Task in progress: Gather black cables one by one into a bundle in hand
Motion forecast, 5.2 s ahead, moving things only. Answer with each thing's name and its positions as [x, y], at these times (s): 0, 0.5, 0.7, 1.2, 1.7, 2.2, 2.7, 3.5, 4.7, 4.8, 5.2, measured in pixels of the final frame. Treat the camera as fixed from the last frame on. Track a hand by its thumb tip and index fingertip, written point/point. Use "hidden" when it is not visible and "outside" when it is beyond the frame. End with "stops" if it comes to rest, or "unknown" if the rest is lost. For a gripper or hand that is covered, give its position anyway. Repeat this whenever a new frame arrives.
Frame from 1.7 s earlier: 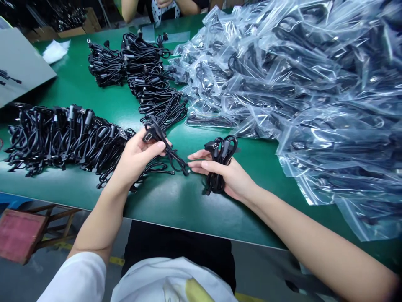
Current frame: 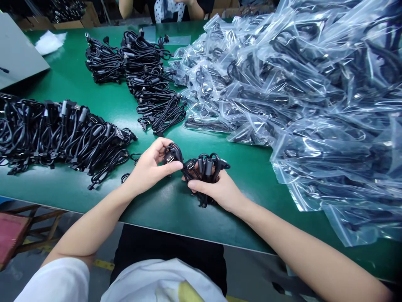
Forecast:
bundle of black cables: [207, 176] [206, 181] [203, 186] [204, 182] [228, 168] [229, 166] [241, 168] [228, 167] [211, 173] [211, 173] [208, 175]
coiled black cable: [182, 165] [186, 166] [184, 164] [184, 163] [221, 154] [221, 155] [229, 152] [226, 155] hidden hidden hidden
coiled black cable: hidden hidden hidden hidden [161, 159] [161, 159] [161, 159] [161, 159] [184, 170] [186, 172] [185, 176]
left hand: [186, 165]/[174, 151] [179, 162]/[175, 158] [179, 164]/[178, 155] [181, 163]/[175, 144] [201, 190]/[189, 187] [200, 179]/[196, 187] [199, 179]/[197, 185] [198, 178]/[195, 186] [191, 166]/[183, 158] [191, 166]/[183, 157] [185, 166]/[178, 153]
right hand: [185, 183]/[187, 176] [201, 177]/[191, 171] [204, 175]/[194, 166] [199, 175]/[193, 168] [205, 165]/[206, 156] [209, 160]/[205, 154] [207, 172]/[207, 164] [211, 160]/[209, 154] [190, 180]/[189, 173] stops

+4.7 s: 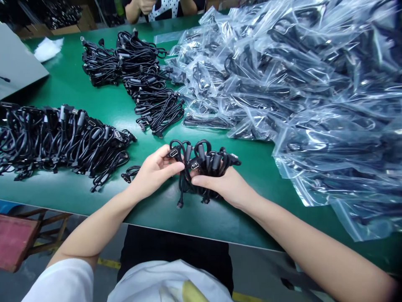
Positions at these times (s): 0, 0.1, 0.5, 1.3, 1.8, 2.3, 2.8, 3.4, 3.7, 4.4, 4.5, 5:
bundle of black cables: [210, 170] [211, 171] [208, 173] [208, 174] [210, 175] [208, 173] [207, 175] [207, 175] [204, 178] [231, 154] [229, 153] [227, 154]
coiled black cable: [183, 169] [185, 171] [184, 175] [184, 175] [185, 174] [177, 175] [178, 174] [180, 175] [179, 176] [213, 141] [212, 142] [209, 143]
left hand: [189, 164]/[181, 156] [189, 165]/[181, 155] [184, 165]/[175, 152] [185, 165]/[177, 143] [186, 174]/[182, 154] [184, 164]/[173, 163] [184, 164]/[174, 159] [181, 164]/[179, 156] [181, 165]/[179, 155] [196, 181]/[194, 175] [195, 182]/[193, 175] [194, 183]/[190, 177]
right hand: [189, 179]/[189, 172] [188, 180]/[188, 172] [187, 181]/[188, 173] [187, 183]/[189, 174] [189, 182]/[188, 176] [188, 181]/[188, 176] [189, 184]/[187, 180] [189, 183]/[191, 180] [186, 187]/[186, 177] [212, 150]/[216, 148] stops

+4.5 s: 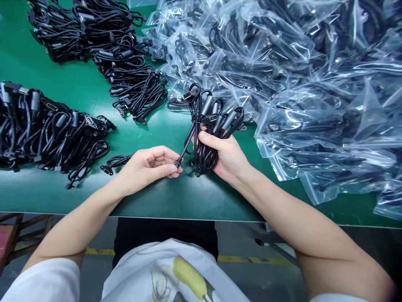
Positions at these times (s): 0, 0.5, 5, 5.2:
coiled black cable: [117, 164] [117, 164] [167, 165] [172, 158]
left hand: [181, 168]/[178, 162] [180, 170]/[176, 164] [162, 135]/[168, 138] [164, 141]/[167, 137]
right hand: [196, 134]/[201, 131] [194, 135]/[199, 132] [162, 158]/[168, 161] [165, 158]/[171, 165]

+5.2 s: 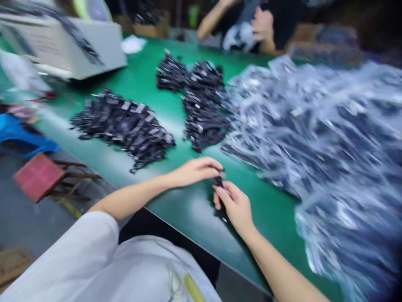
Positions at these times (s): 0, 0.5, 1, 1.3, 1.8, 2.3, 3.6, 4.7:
coiled black cable: [220, 191] [225, 190] [223, 189] [226, 187] [225, 186] [225, 185] [247, 179] [254, 198]
left hand: [222, 177]/[222, 174] [220, 171]/[223, 170] [219, 167]/[224, 170] [220, 164]/[224, 165] [226, 178]/[216, 174] [226, 174]/[216, 170] [220, 199]/[221, 190] [145, 141]/[147, 135]
right hand: [213, 188]/[213, 194] [219, 189]/[217, 193] [217, 191]/[218, 196] [228, 184]/[218, 189] [227, 182]/[219, 188] [228, 182]/[219, 187] [243, 181]/[241, 179] [241, 185]/[236, 182]

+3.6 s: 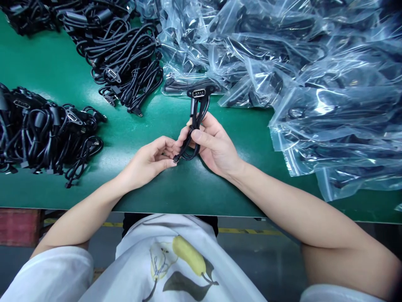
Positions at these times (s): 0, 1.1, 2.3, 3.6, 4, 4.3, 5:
coiled black cable: [195, 122] [209, 145] [205, 168] [202, 163] [197, 166] [207, 155] [232, 145]
coiled black cable: hidden hidden [177, 168] [178, 158] [174, 161] [191, 143] [217, 127]
left hand: [178, 164]/[175, 153] [13, 155]/[18, 140] [159, 135]/[173, 133] [166, 141]/[158, 130] [166, 143]/[159, 128] [178, 155]/[165, 131] [189, 164]/[188, 164]
right hand: [188, 129]/[189, 126] [187, 137]/[182, 136] [175, 170]/[164, 182] [174, 158]/[166, 163] [173, 159]/[164, 164] [184, 148]/[182, 147] [207, 131]/[206, 123]

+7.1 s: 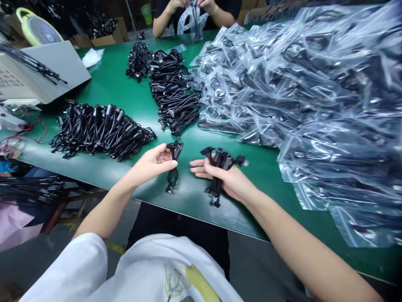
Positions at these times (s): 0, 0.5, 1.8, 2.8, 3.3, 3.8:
coiled black cable: [220, 174] [230, 166] [235, 161] [253, 157] [256, 155] [230, 164]
coiled black cable: [214, 170] [222, 162] [229, 157] hidden hidden hidden
coiled black cable: [173, 165] [207, 162] [218, 149] [243, 142] hidden hidden
left hand: [179, 163]/[172, 158] [202, 145]/[195, 141] [215, 174]/[209, 144] [219, 174]/[211, 172] [212, 166]/[208, 167] [126, 140]/[123, 137]
right hand: [203, 165]/[203, 167] [206, 172]/[216, 167] [215, 156]/[219, 149] [233, 152]/[235, 145] [237, 143]/[241, 148] [216, 158]/[219, 152]

